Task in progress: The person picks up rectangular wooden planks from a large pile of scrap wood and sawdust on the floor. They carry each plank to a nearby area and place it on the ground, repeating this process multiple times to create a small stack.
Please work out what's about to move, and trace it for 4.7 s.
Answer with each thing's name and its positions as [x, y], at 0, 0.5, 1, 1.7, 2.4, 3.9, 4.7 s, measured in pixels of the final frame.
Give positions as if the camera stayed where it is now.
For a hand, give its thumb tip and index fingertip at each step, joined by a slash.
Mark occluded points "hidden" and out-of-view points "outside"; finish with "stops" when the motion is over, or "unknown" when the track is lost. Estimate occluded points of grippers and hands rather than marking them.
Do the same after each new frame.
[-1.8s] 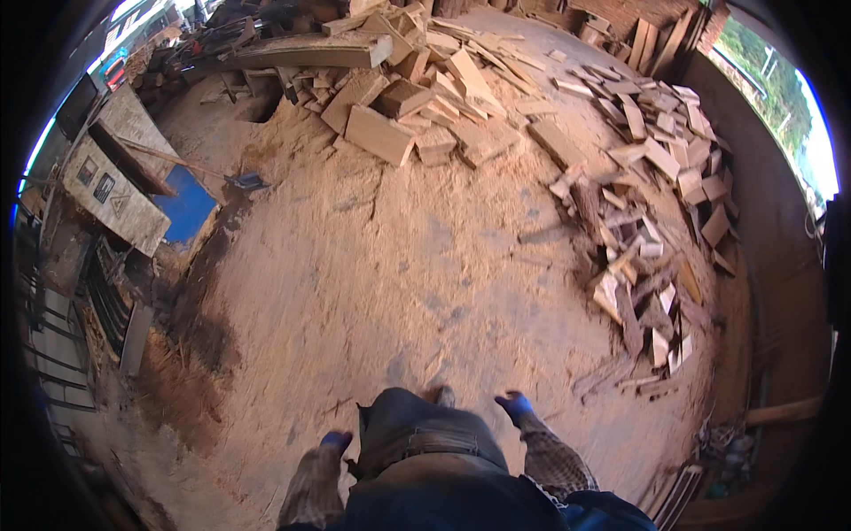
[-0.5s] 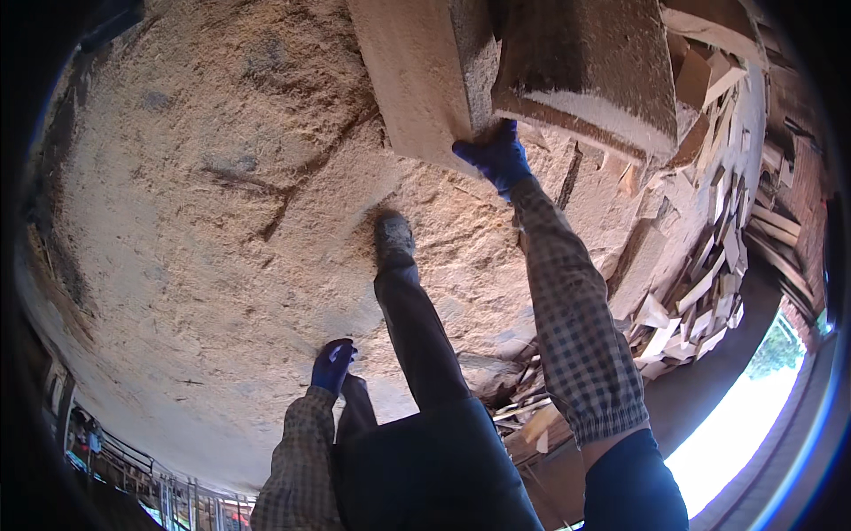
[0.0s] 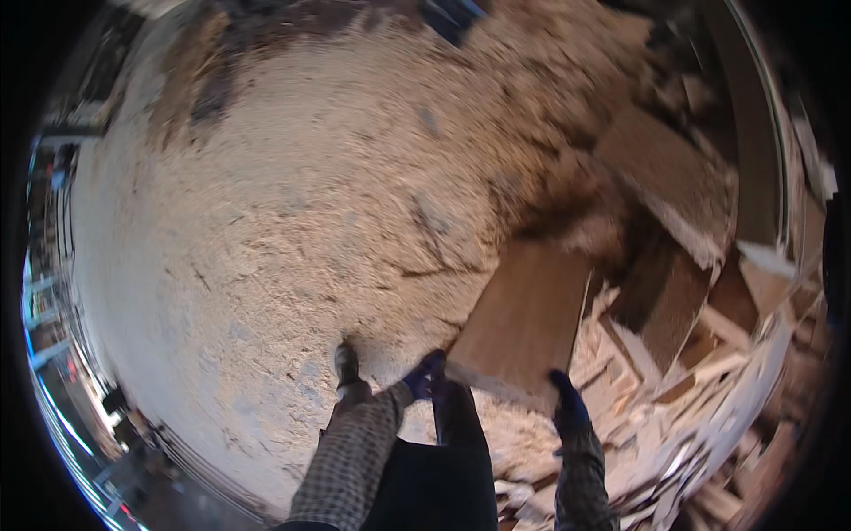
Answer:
pale rectangular wooden plank: [521, 323] [413, 330] [218, 202] [222, 171] stops
sawdust-covered wooden plank: [665, 305] [665, 305] [665, 305] [665, 305] [655, 298] [166, 299] [208, 233]
tapered brown wooden slab: hidden hidden hidden hidden [620, 352] [620, 352] [618, 296]
left hand: [424, 352]/[439, 355] [338, 341]/[352, 345] [177, 284]/[190, 283] [411, 377]/[414, 364] [626, 307]/[607, 278] [241, 353]/[238, 345] [456, 396]/[457, 390]
right hand: [550, 370]/[542, 363] [422, 362]/[415, 362] [210, 245]/[222, 245] [554, 432]/[559, 434] [660, 343]/[649, 348] [239, 338]/[254, 319] [620, 357]/[618, 363]

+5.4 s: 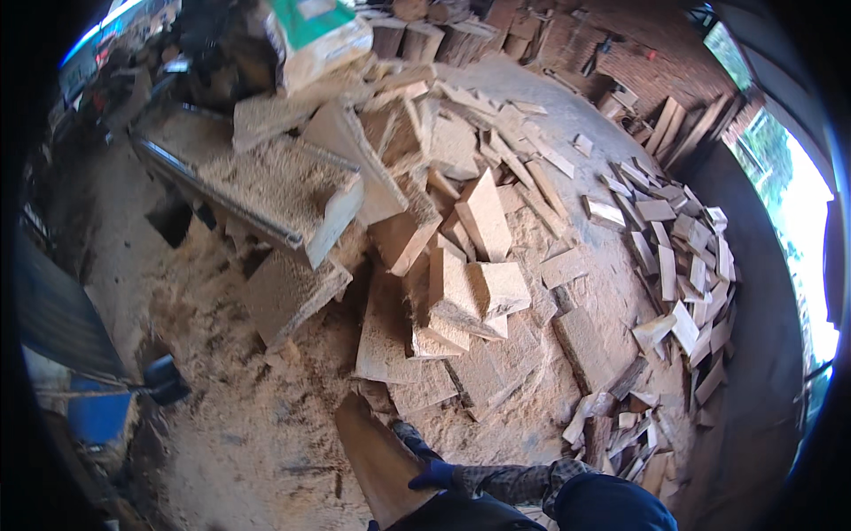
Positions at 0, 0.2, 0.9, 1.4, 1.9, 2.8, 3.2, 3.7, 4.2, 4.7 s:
tapered brown wooden slab: [380, 461] [369, 473] [406, 302] [367, 313] stops
long knotty wooden plank: [584, 349] [584, 349] [584, 349] [584, 349] [584, 349] [584, 349] [584, 349] [584, 349] [588, 353] [603, 382]
left hand: [357, 512]/[375, 510] [347, 530]/[363, 530] [367, 525]/[359, 519] outside [431, 522]/[427, 519] [564, 400]/[558, 406] [589, 368]/[582, 369] [567, 385]/[564, 390] [588, 385]/[583, 387] [605, 402]/[601, 405]
right hand: [406, 471]/[407, 439] [417, 515]/[403, 495] [413, 447]/[419, 456] [476, 486]/[475, 478] [570, 524]/[568, 530] [662, 373]/[654, 378] [634, 350]/[631, 352] [598, 366]/[598, 365] [614, 356]/[610, 360] [618, 364]/[615, 371]

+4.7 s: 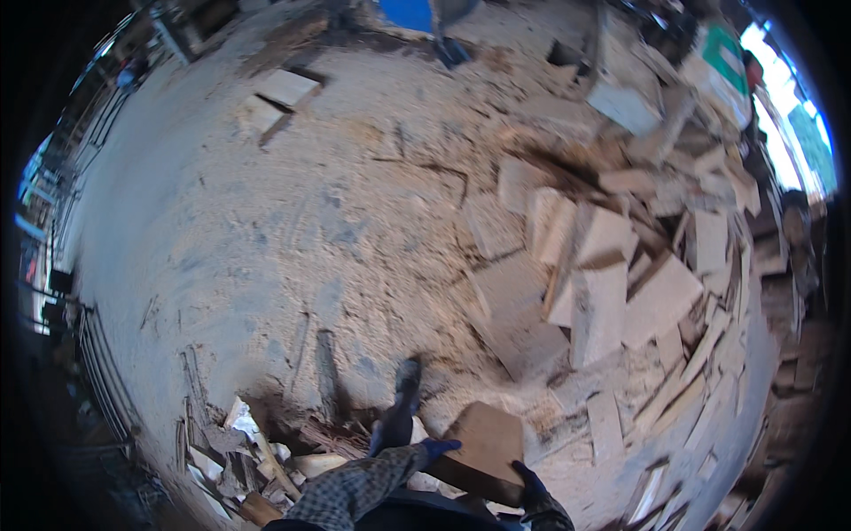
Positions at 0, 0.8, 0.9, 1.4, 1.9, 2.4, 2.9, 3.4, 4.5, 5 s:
long knotty wooden plank: [481, 451] [223, 136] [238, 129] stops
bark-edged wooden block: [598, 313] [598, 313] [598, 313] [598, 313] [598, 313] [600, 316] [625, 335] [612, 344] [417, 263] [264, 48]
left hand: [457, 445]/[446, 447] [447, 390]/[446, 388] [510, 425]/[509, 418] [495, 408]/[487, 397] [558, 320]/[551, 300] [607, 303]/[601, 275] [650, 375]/[654, 355] [668, 322]/[666, 308] [378, 249]/[378, 253] [352, 256]/[358, 258]
right hand: [515, 462]/[499, 465] [500, 424]/[494, 429] [528, 439]/[525, 444] [531, 457]/[524, 462] [543, 413]/[532, 411] [561, 388]/[541, 377] [639, 360]/[627, 347] [627, 366]/[618, 352] [465, 252]/[461, 259] [391, 201]/[390, 213]

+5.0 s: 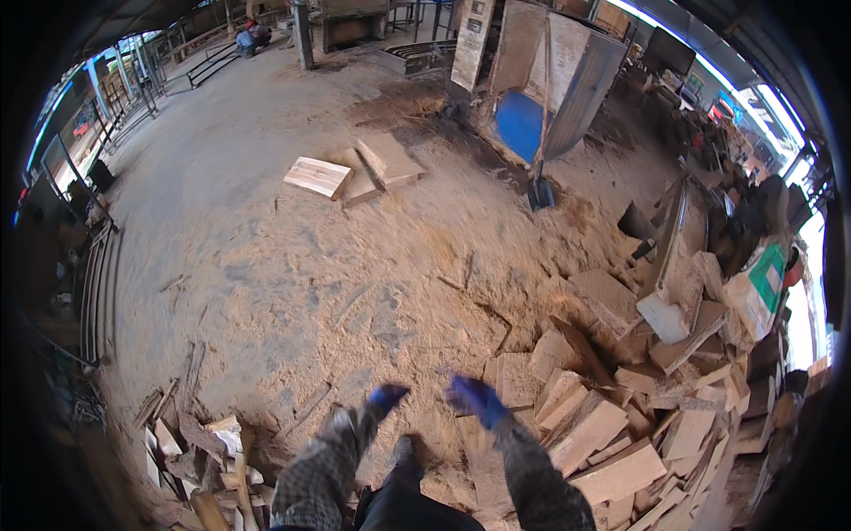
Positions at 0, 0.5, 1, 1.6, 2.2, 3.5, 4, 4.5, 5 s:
wide thick wooden plank: [585, 433] [585, 433] [585, 433] [577, 435] [547, 470] [457, 438] [375, 301] [437, 285] [432, 199]
left hand: [401, 391]/[403, 390] [410, 482]/[409, 482] [469, 470]/[465, 460] [588, 414]/[597, 395] [578, 483]/[588, 461] [439, 410]/[447, 404] [359, 281]/[369, 260] [403, 205]/[408, 202] [375, 136]/[378, 132]
right hand: [455, 382]/[448, 382] outside [478, 522]/[473, 522] [525, 471]/[514, 465] [557, 491]/[551, 476] [515, 417]/[505, 423] [418, 248]/[410, 259] [455, 211]/[447, 223] [417, 124]/[416, 135]

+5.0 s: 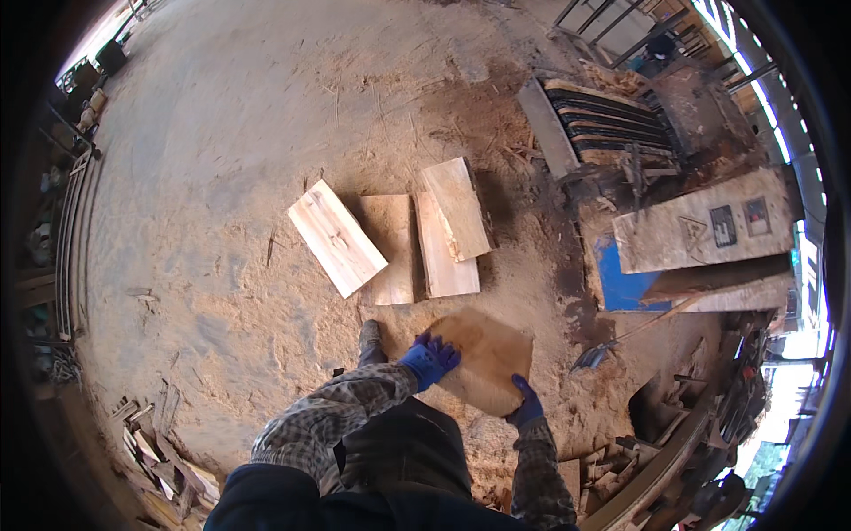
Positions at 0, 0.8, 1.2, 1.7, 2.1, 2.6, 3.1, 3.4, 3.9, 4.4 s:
wide thick wooden plank: [479, 360] [392, 304] [384, 257] [397, 244] stops
left hand: [441, 364]/[451, 352] [362, 303]/[364, 276] [368, 296]/[370, 268] [357, 357]/[352, 332] [390, 264]/[386, 254] [384, 217]/[385, 212] [279, 166]/[276, 165] [282, 150]/[284, 147] [341, 100]/[341, 100] [396, 59]/[388, 63]
right hand: [516, 378]/[504, 374] [421, 260]/[414, 271] [431, 255]/[427, 257] [479, 380]/[479, 385] [475, 307]/[478, 313] [479, 273]/[478, 267] [450, 269]/[447, 278] [422, 209]/[418, 218] [428, 180]/[424, 194] [438, 129]/[428, 130]

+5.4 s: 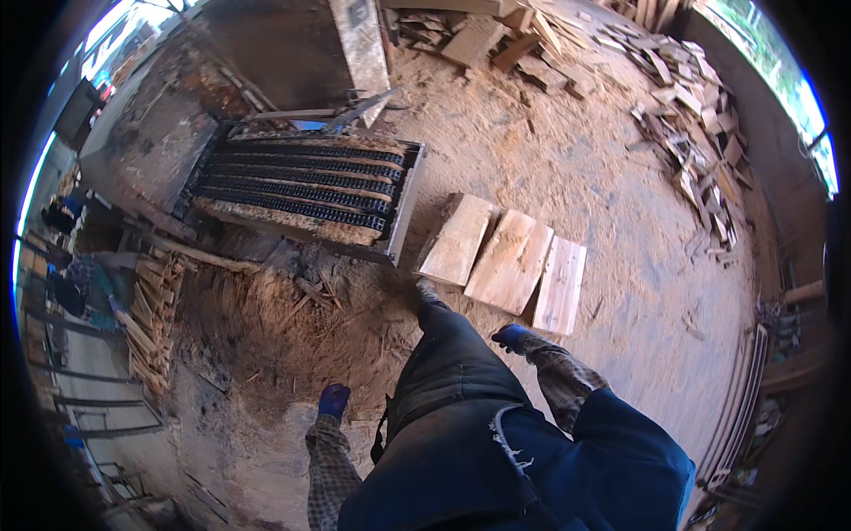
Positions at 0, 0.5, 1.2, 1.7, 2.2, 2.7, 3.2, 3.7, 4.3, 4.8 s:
left hand: [345, 390]/[344, 390] [393, 416]/[395, 420] [457, 417]/[454, 418] [493, 372]/[487, 373] [483, 344]/[480, 348] [533, 293]/[530, 296] [613, 235]/[610, 234] [626, 188]/[621, 188] [576, 93]/[570, 97] [546, 103]/[545, 106]
right hand: [491, 336]/[496, 340] [516, 330]/[520, 330] [591, 369]/[589, 364] [627, 344]/[624, 347] [639, 295]/[636, 302] [648, 328]/[646, 336] [667, 263]/[663, 269] [665, 236]/[661, 241] [632, 123]/[630, 129] [576, 68]/[579, 73]

